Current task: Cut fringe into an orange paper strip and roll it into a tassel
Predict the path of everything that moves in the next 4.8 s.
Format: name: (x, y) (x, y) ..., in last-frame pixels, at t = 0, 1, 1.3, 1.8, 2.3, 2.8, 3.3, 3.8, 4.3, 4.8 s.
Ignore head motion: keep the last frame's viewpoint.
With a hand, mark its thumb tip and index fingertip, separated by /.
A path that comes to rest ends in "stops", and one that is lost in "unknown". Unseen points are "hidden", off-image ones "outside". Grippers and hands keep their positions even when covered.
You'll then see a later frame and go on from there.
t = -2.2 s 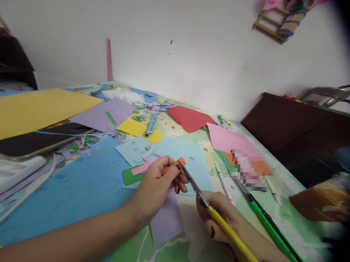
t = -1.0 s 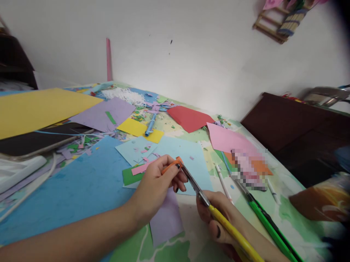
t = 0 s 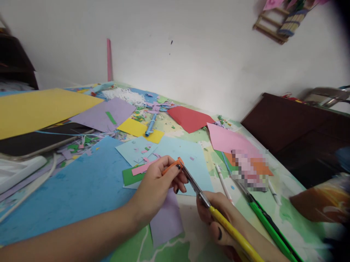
right hand: (209, 234)/(213, 224) (202, 229)/(214, 222) (204, 229)/(210, 223) (202, 222)/(212, 220) (208, 230)/(213, 223) (202, 225)/(215, 221) (204, 227)/(215, 223) (203, 226)/(213, 222) (203, 225)/(215, 221) (205, 229)/(210, 221)

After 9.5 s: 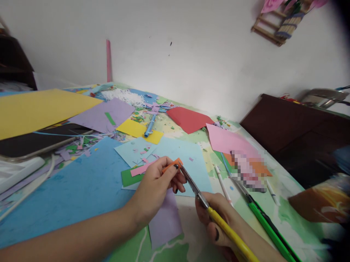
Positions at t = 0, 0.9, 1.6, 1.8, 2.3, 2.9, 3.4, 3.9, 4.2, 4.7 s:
right hand: (204, 231)/(212, 224) (196, 225)/(212, 221) (200, 227)/(212, 223) (197, 226)/(212, 224) (199, 225)/(213, 223) (203, 227)/(211, 223) (201, 225)/(211, 223) stops

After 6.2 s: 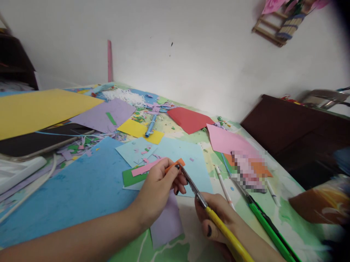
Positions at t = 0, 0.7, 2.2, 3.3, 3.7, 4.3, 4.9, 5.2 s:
right hand: (200, 223)/(212, 223) (205, 231)/(213, 224) (201, 228)/(208, 222) (200, 227)/(213, 223) (204, 229)/(214, 224) (198, 226)/(212, 222) (199, 227)/(213, 222) (204, 227)/(211, 223)

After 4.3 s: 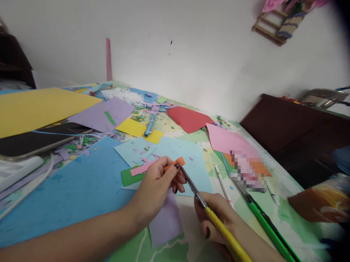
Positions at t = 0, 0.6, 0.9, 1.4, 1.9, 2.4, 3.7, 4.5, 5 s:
orange paper strip: (176, 163) (176, 163) (175, 163) (176, 163) (176, 163) (185, 168) (215, 224) (215, 235) (215, 234)
yellow-handled scissors: (208, 210) (208, 209) (210, 209) (208, 209) (209, 211) outside outside outside outside
left hand: (180, 164)/(179, 174) (180, 164)/(181, 174) (180, 164)/(181, 173) (180, 164)/(179, 173) (179, 164)/(179, 173) (185, 167)/(180, 176) (216, 226)/(210, 230) (218, 234)/(209, 238) (214, 233)/(213, 236)
right hand: (197, 225)/(212, 221) (198, 226)/(212, 222) (203, 226)/(210, 222) (200, 225)/(212, 221) (201, 228)/(207, 222) outside/(223, 243) unknown

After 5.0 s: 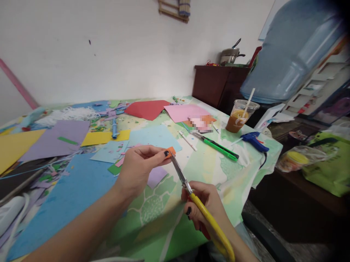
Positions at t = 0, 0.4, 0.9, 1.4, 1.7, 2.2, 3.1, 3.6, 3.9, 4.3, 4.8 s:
right hand: (181, 208)/(185, 203) (176, 212)/(183, 204) (178, 210)/(184, 203) (178, 210)/(183, 204) (180, 210)/(182, 203) (176, 208)/(183, 203) (182, 210)/(184, 202) (178, 206)/(183, 203) (178, 205)/(183, 203) (176, 202)/(183, 204) (182, 205)/(184, 203)

